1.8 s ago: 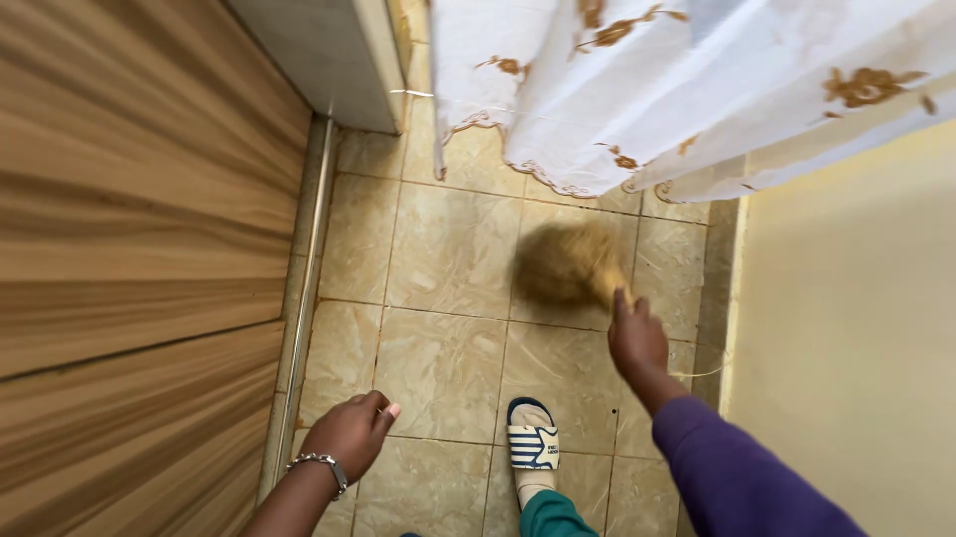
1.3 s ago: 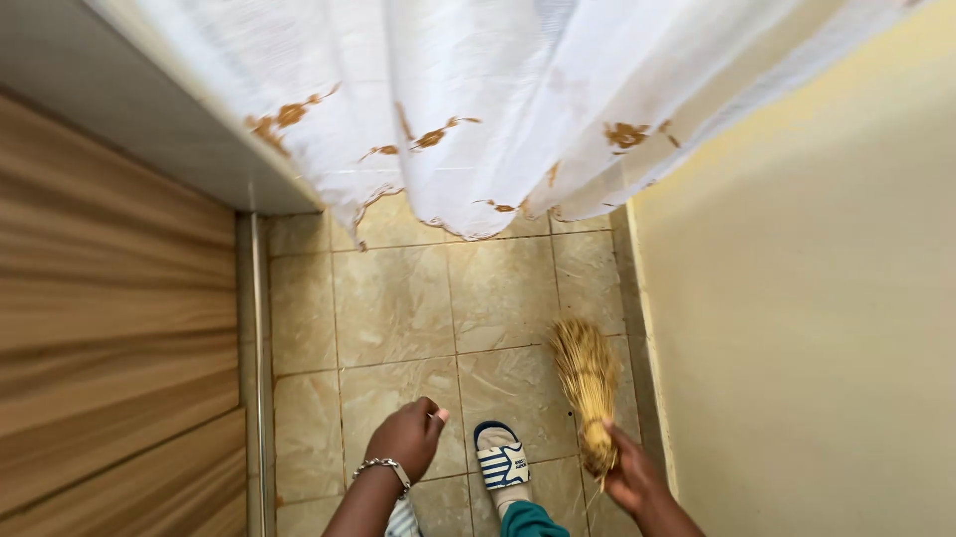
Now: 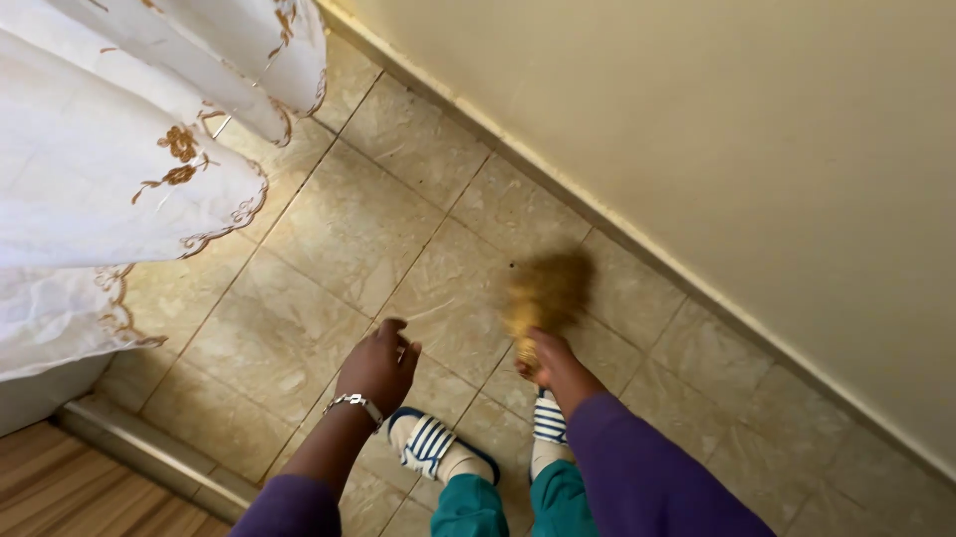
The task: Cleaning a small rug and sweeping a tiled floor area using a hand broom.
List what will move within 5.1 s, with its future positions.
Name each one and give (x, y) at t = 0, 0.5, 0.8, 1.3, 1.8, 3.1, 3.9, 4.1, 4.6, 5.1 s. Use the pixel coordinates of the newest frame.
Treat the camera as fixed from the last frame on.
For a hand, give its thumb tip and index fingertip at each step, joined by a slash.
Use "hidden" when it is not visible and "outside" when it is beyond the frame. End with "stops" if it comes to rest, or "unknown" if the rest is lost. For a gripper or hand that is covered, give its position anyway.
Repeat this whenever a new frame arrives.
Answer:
straw hand broom: (542, 303) (589, 341) (491, 251) (590, 329) (547, 302) (544, 280) (567, 296) (524, 292) (490, 262) (468, 232)
left hand: (415, 346)/(400, 329) (443, 310)/(431, 297) (452, 320)/(438, 302) (438, 326)/(420, 315) (454, 336)/(439, 323) (425, 288)/(419, 275) (388, 309)/(378, 307) (367, 293)/(357, 284) (336, 267)/(328, 263) (327, 278)/(322, 271)
right hand: (526, 328)/(523, 338) (563, 373)/(564, 370) (511, 291)/(508, 294) (572, 344)/(569, 343) (547, 346)/(554, 337) (537, 331)/(551, 322) (553, 336)/(544, 344) (522, 310)/(514, 321) (466, 299)/(476, 295) (442, 275)/(458, 267)

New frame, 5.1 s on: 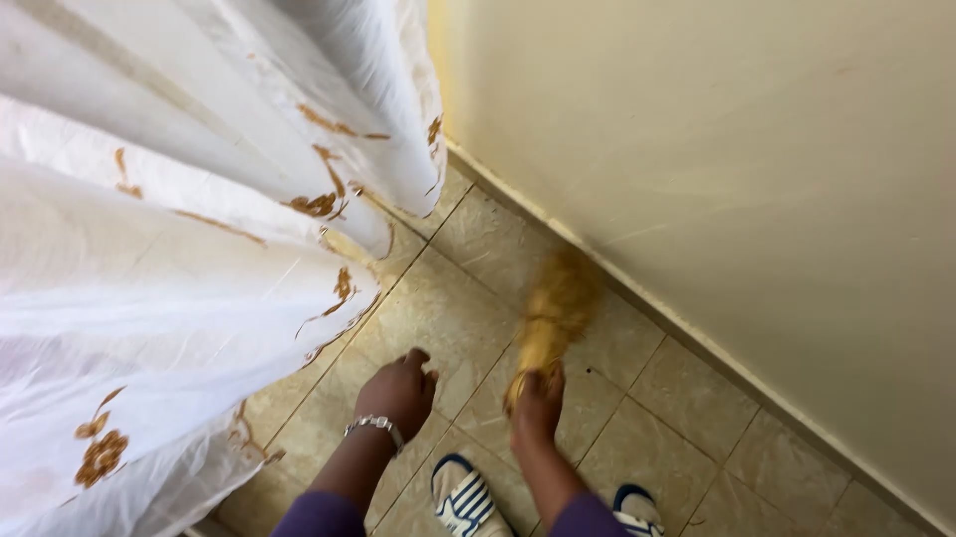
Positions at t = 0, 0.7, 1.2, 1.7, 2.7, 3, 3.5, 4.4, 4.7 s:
straw hand broom: (551, 318) (491, 386) (516, 399) (499, 390) (476, 512) (489, 456) (537, 443) (490, 398) (482, 406)
white embroidered sheer curtain: (187, 224) (187, 224) (187, 224) (187, 224) (187, 224) (187, 224) (187, 224) (15, 277) outside
left hand: (432, 374)/(423, 364) (406, 377)/(396, 367) (399, 385)/(390, 373) (403, 446)/(391, 431) (310, 456)/(180, 526) (456, 387)/(357, 338) (558, 141)/(561, 90) (190, 307)/(237, 194) (85, 265)/(70, 269)
right hand: (527, 362)/(538, 352) (480, 426)/(477, 426) (508, 424)/(498, 429) (522, 431)/(529, 408) (492, 517)/(486, 486) (502, 465)/(497, 434) (544, 446)/(539, 420) (538, 408)/(533, 388) (533, 411)/(530, 392)

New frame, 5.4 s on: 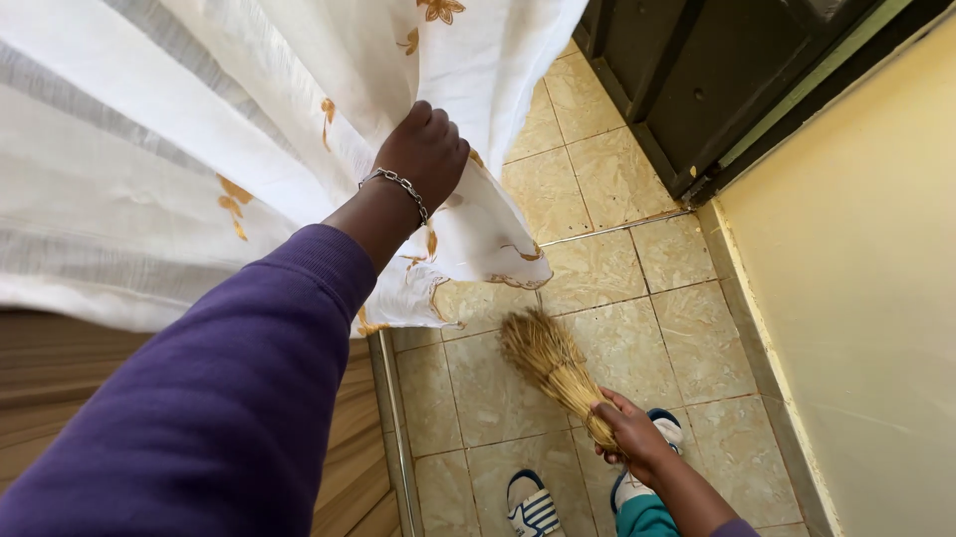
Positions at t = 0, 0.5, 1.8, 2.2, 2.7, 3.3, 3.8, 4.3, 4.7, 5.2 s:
straw hand broom: (560, 373) (539, 341) (635, 364) (632, 370) (599, 314) (648, 339) (653, 340) (595, 234) (660, 268) (665, 268)
white embroidered sheer curtain: (284, 142) (248, 154) (391, 159) (395, 169) (407, 148) (426, 144) (457, 122) stops
left hand: (453, 164)/(444, 159) (442, 168)/(438, 165) (483, 162)/(468, 163) (492, 187)/(484, 185) (487, 166)/(482, 161) (528, 197)/(524, 196) (528, 174)/(524, 174) (511, 148)/(500, 154) (514, 155)/(506, 158) (518, 157)/(509, 160)
right hand: (594, 408)/(595, 394) (571, 370)/(575, 357) (649, 398)/(654, 394) (606, 383)/(616, 389) (575, 329)/(596, 327) (609, 355)/(622, 360) (640, 365)/(646, 366) (637, 283)/(635, 280) (648, 272)/(637, 276) (647, 283)/(640, 287)

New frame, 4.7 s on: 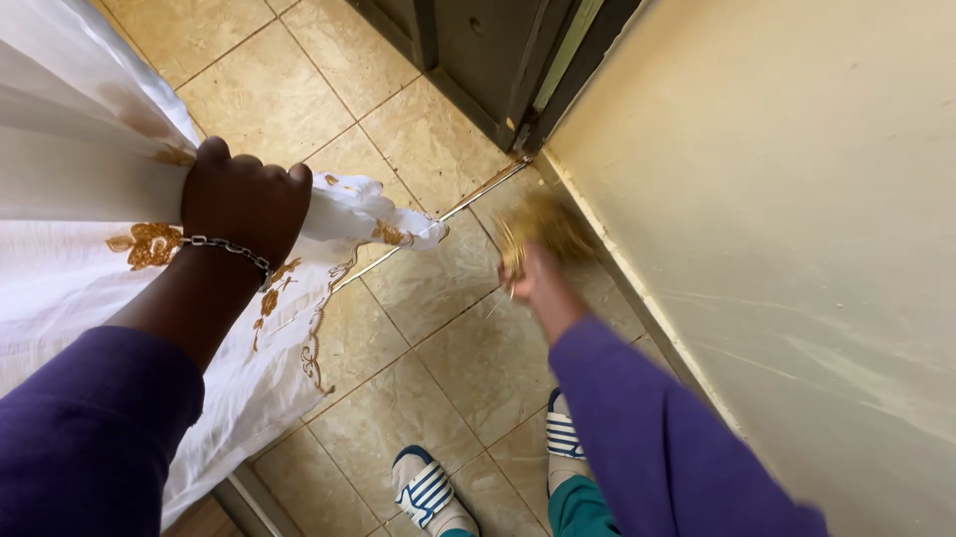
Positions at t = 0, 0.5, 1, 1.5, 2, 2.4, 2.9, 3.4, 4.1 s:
straw hand broom: (535, 234) (541, 234) (564, 296) (504, 296) (415, 390) (401, 344) (462, 279) (480, 354) (372, 338)
white embroidered sheer curtain: (112, 209) (114, 208) (105, 205) (104, 210) (26, 263) outside outside outside outside
left hand: (287, 192)/(279, 199) (294, 195)/(283, 203) (303, 190)/(293, 195) (311, 192)/(303, 188) (254, 216)/(250, 212) (216, 216)/(210, 213) (207, 205)/(202, 203) (150, 191)/(144, 186) (186, 226)/(179, 228)
right hand: (524, 243)/(515, 250) (528, 257)/(522, 262) (556, 347)/(558, 340) (515, 350)/(514, 342) (453, 394)/(458, 392) (426, 363)/(435, 341) (460, 341)/(488, 318) (490, 415)/(511, 382) (397, 373)/(411, 337)

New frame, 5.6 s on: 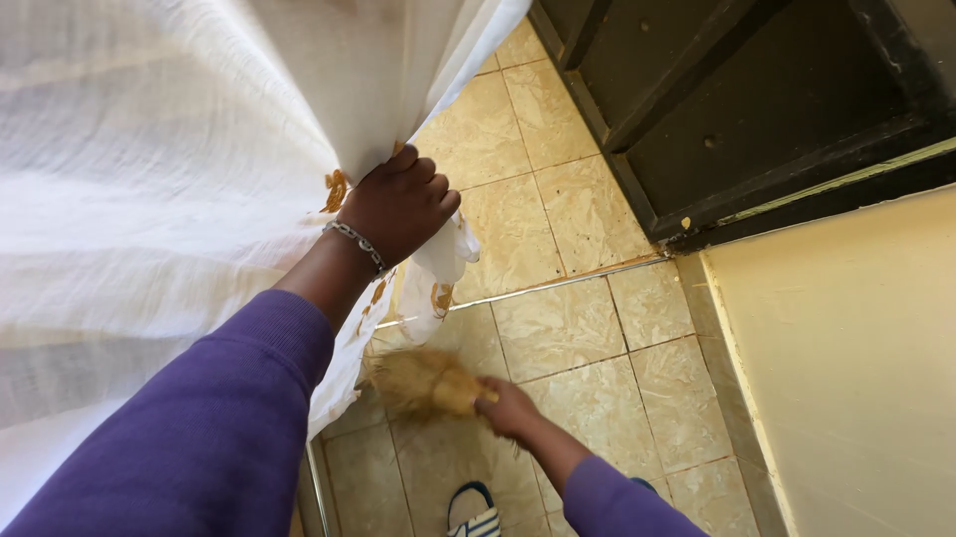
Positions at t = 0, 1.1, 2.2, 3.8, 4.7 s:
straw hand broom: (433, 383) (508, 321) (523, 348) (414, 425) hidden
white embroidered sheer curtain: (217, 172) (227, 169) (201, 186) (184, 253) (194, 248)
left hand: (426, 210)/(429, 209) (431, 189)/(431, 190) (414, 191)/(411, 194) (432, 230)/(432, 227) (439, 240)/(437, 242)
right hand: (475, 396)/(480, 377) (507, 346)/(525, 314) (530, 415)/(545, 387) (419, 485)/(441, 450) unknown

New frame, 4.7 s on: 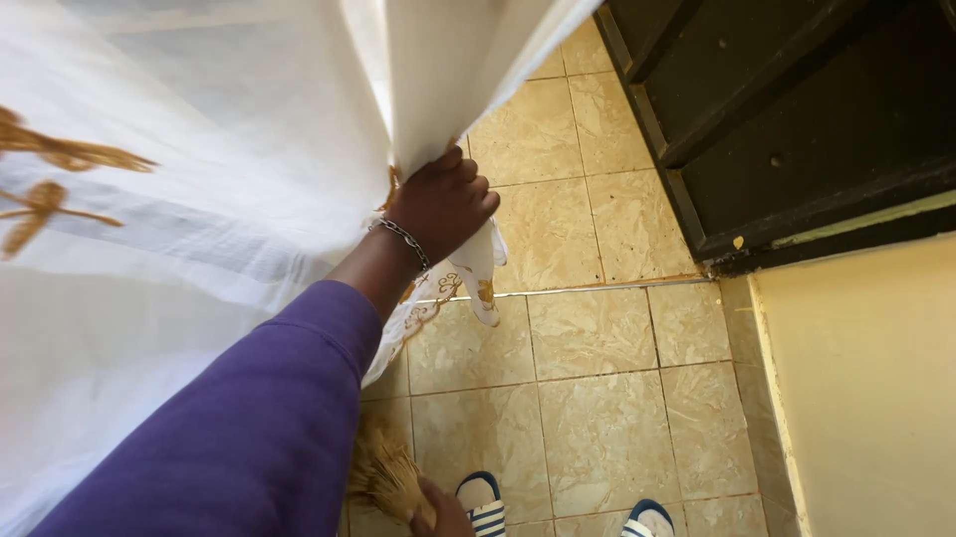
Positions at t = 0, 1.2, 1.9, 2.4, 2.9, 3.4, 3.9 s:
straw hand broom: hidden (480, 333) (685, 300) (711, 301) (731, 333) (734, 272) (683, 253)
white embroidered sheer curtain: (246, 172) (313, 168) (383, 150) (433, 120) (440, 114) (413, 131) (319, 95)
left hand: (471, 207)/(470, 208) (480, 191)/(480, 194) (517, 189)/(517, 191) (543, 184)/(545, 183) (541, 195)/(538, 198) (538, 209)/(538, 210) (505, 223)/(504, 210)

